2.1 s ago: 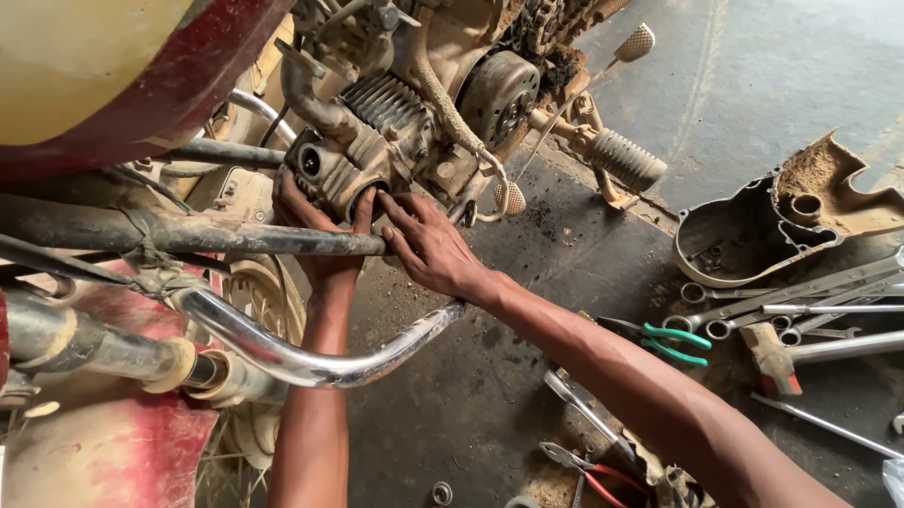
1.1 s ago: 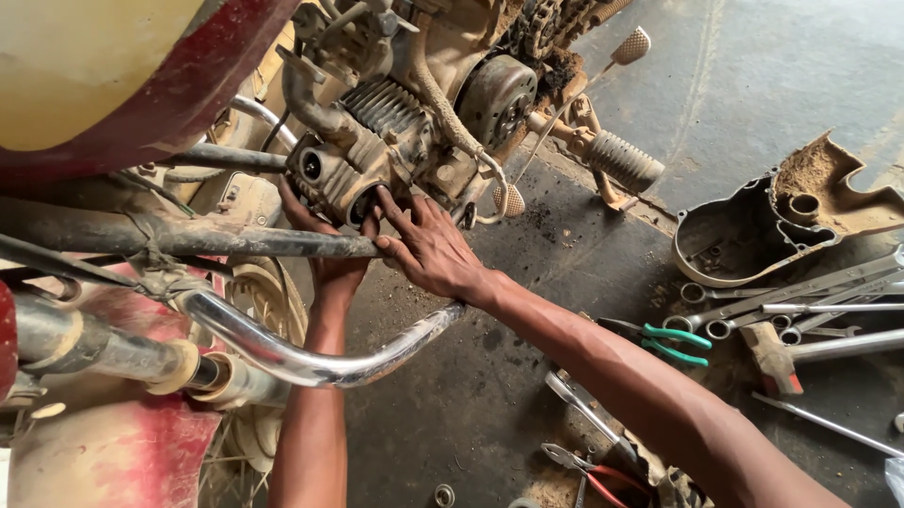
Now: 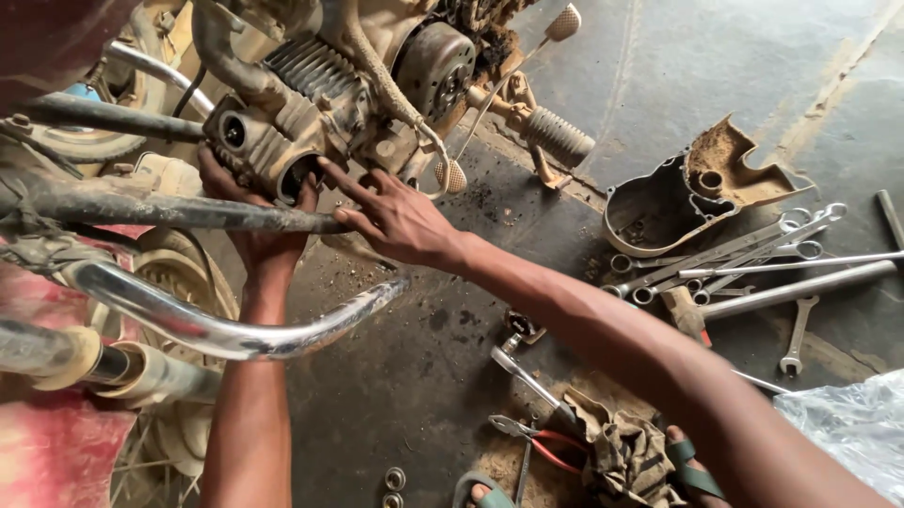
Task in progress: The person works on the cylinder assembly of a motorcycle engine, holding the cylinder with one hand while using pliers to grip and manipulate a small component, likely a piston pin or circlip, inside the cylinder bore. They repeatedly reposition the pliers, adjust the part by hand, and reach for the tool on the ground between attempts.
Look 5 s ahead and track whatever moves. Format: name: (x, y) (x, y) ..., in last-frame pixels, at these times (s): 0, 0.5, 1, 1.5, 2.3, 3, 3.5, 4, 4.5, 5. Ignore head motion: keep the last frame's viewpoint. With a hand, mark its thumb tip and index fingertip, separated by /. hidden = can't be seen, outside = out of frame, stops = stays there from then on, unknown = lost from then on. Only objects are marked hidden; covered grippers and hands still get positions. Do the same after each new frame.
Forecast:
green-handled needle-nose pliers: (594, 305) (594, 305) (565, 304) (562, 295) (343, 208) (323, 187) (333, 182) (328, 174) (338, 190) (335, 193)
left hand: (313, 181)/(203, 153) (319, 188)/(208, 154) (291, 187)/(176, 156) (290, 180)/(168, 148) (281, 170)/(159, 135) (278, 169)/(149, 134) (276, 170)/(158, 135) (267, 166)/(154, 138) (262, 166)/(156, 137) (259, 169)/(151, 140)
right hand: (341, 215)/(329, 161) (581, 310)/(586, 273) (582, 341)/(569, 301) (561, 308)/(571, 287) (335, 199)/(340, 220) (319, 175)/(320, 198) (321, 175)/(342, 201) (313, 169)/(337, 198) (332, 184)/(347, 209) (326, 183)/(330, 204)

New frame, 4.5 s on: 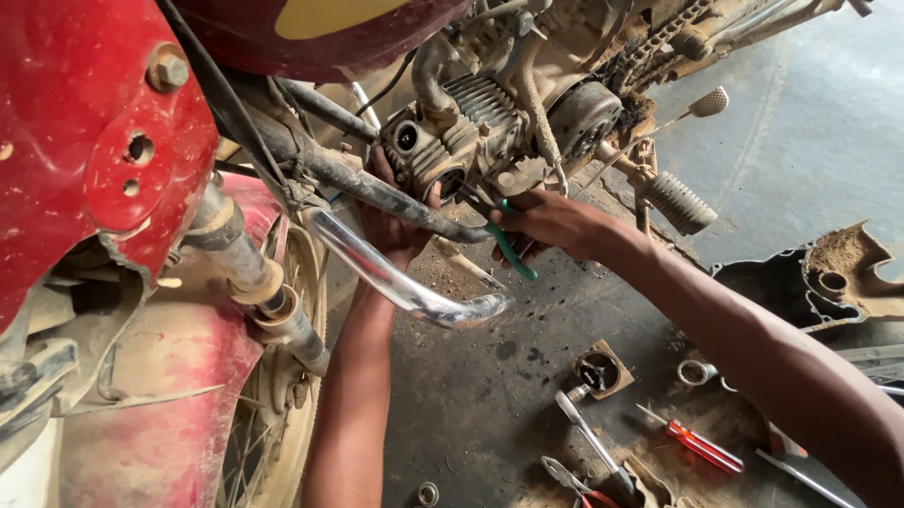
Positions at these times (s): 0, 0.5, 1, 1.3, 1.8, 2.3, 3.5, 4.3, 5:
green-handled needle-nose pliers: (496, 220) (491, 222) (482, 229) (479, 232) (477, 235) (491, 217) (509, 211) (489, 227) (489, 225)
right hand: (497, 214)/(497, 238) (489, 211)/(482, 230) (490, 211)/(469, 231) (491, 217)/(467, 232) (489, 219)/(467, 237) (496, 202)/(484, 221) (511, 198)/(497, 225) (483, 223)/(494, 246) (488, 218)/(477, 218)

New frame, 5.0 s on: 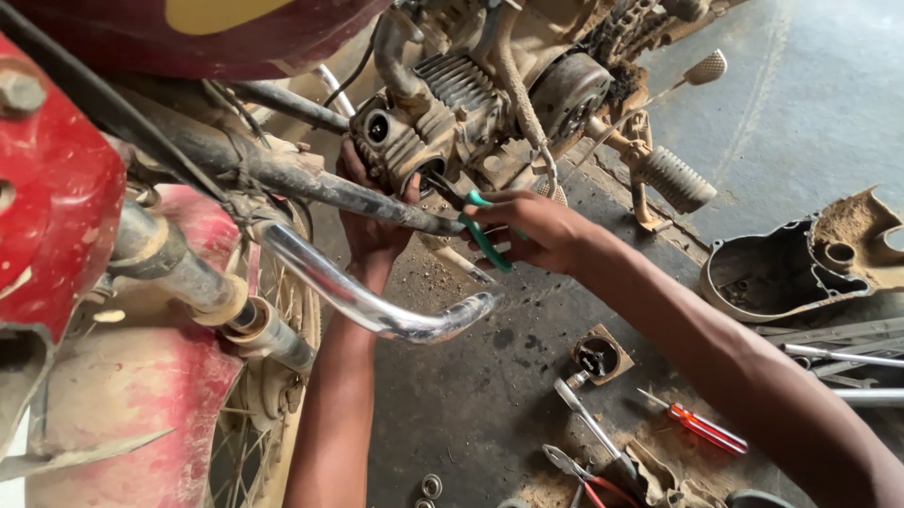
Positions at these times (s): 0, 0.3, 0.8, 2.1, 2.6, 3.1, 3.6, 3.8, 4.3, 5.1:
green-handled needle-nose pliers: (472, 213) (476, 198) (479, 179) (462, 189) (463, 169) (470, 182) (477, 184) (474, 189) (470, 194) (472, 176)
left hand: (417, 176)/(344, 137) (420, 180)/(343, 137) (412, 189)/(351, 147) (408, 189)/(347, 148) (409, 188)/(340, 145) (400, 182)/(339, 138) (411, 185)/(341, 140) (412, 188)/(343, 140) (399, 178)/(370, 127) (407, 189)/(374, 126)
right hand: (470, 206)/(460, 206) (472, 203)/(470, 214) (473, 178)/(481, 201) (473, 201)/(476, 215) (475, 175)/(483, 201) (486, 191)/(492, 212) (483, 194)/(487, 209) (485, 198)/(486, 206) (476, 201)/(479, 212) (481, 184)/(489, 201)

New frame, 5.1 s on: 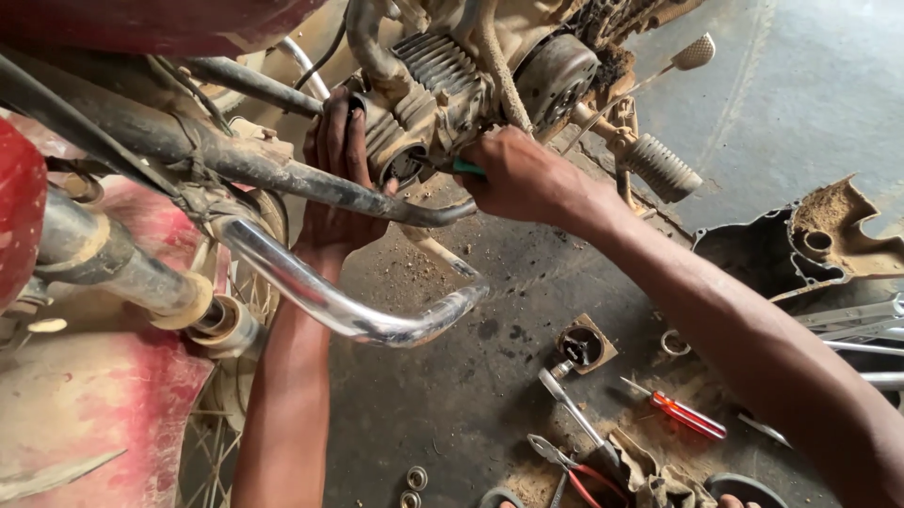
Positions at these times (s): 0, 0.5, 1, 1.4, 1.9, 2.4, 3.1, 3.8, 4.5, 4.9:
green-handled needle-nose pliers: (458, 165) (439, 160) (454, 161) (462, 169) (479, 204) (509, 205) (533, 257) (535, 258) (547, 270) (557, 337)
small metal cam sprocket: hidden hidden hidden (407, 165) (425, 204) (447, 171) (472, 215) (474, 219) (486, 236) (496, 321)
left hand: (389, 178)/(353, 111) (377, 172)/(351, 114) (379, 166)/(351, 112) (378, 170)/(351, 114) (394, 186)/(353, 131) (396, 208)/(380, 198) (411, 170)/(326, 127) (412, 167)/(324, 122) (407, 237)/(337, 189) (505, 330)/(487, 295)
right hand: (466, 174)/(475, 191) (468, 170)/(477, 184) (469, 166)/(480, 180) (468, 177)/(470, 187) (483, 212)/(486, 222) (506, 210)/(509, 225) (522, 254)/(525, 270) (526, 258)/(525, 271) (538, 272)/(542, 285) (552, 339)/(565, 345)

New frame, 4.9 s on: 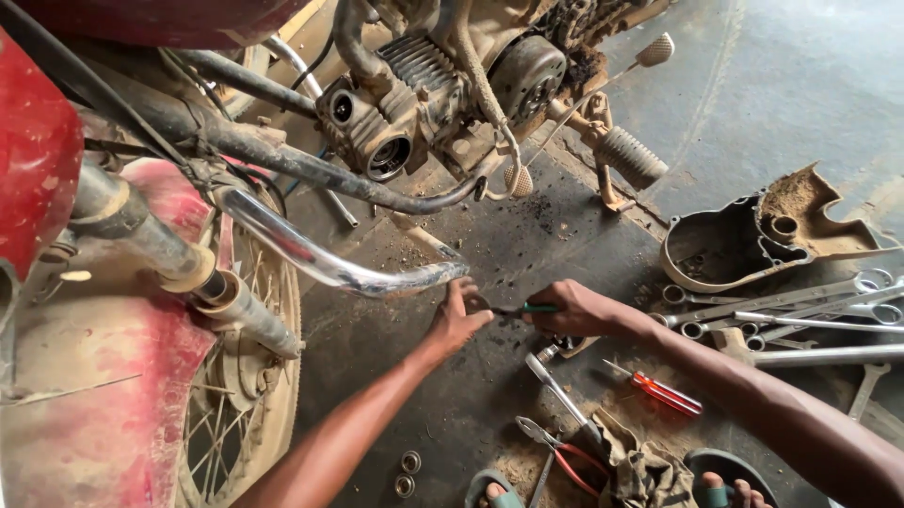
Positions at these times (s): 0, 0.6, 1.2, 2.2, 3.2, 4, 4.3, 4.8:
green-handled needle-nose pliers: (527, 310) (635, 376) (642, 398) stops
small metal cam sprocket: (477, 305) (491, 335) (504, 333) (592, 324) hidden (586, 334) stops
left hand: (486, 315)/(470, 283) (485, 339)/(492, 315) (496, 321)/(496, 317) (359, 213)/(337, 206) (379, 179)/(308, 122) (380, 187)/(329, 119) (385, 182)/(340, 122) (359, 176)/(340, 131)
right hand: (527, 318)/(540, 325) (620, 386)/(629, 381) (514, 340)/(517, 334) (593, 332)/(605, 334) (382, 209)/(383, 182) (396, 211)/(384, 184) (397, 201)/(384, 179) (395, 192)/(384, 176)

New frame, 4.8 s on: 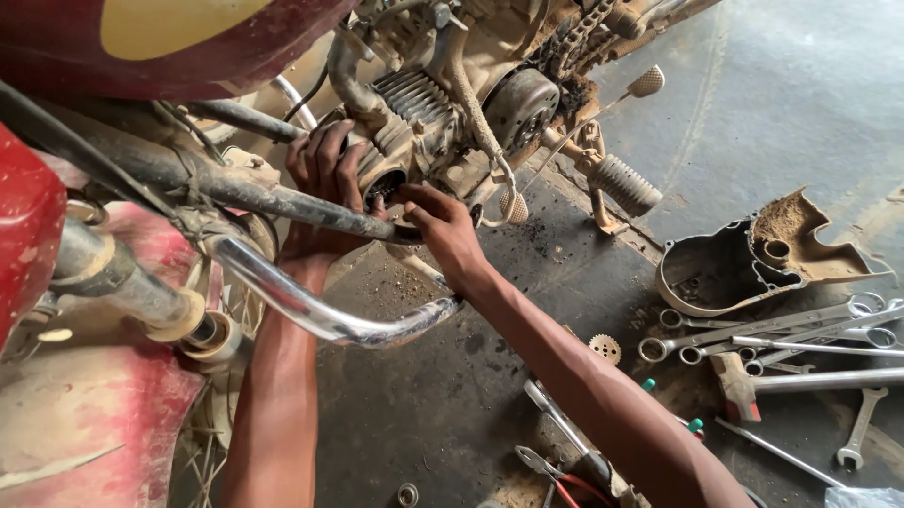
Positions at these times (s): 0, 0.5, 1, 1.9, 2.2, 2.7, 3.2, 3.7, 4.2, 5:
left hand: (376, 188)/(360, 144) (383, 194)/(352, 169) (386, 214)/(357, 199) (379, 221)/(385, 199) (397, 223)/(385, 191) (387, 213)/(386, 189) (400, 219)/(392, 192) (388, 215)/(360, 199) (399, 188)/(335, 151) (385, 189)/(358, 165)
right hand: (410, 204)/(399, 188) (407, 196)/(402, 196) (399, 186)/(406, 197) (402, 186)/(404, 190) (400, 183)/(401, 183) (405, 194)/(399, 182) (406, 185)/(399, 181) (411, 191)/(398, 171) (407, 198)/(388, 184) (403, 238)/(390, 187)

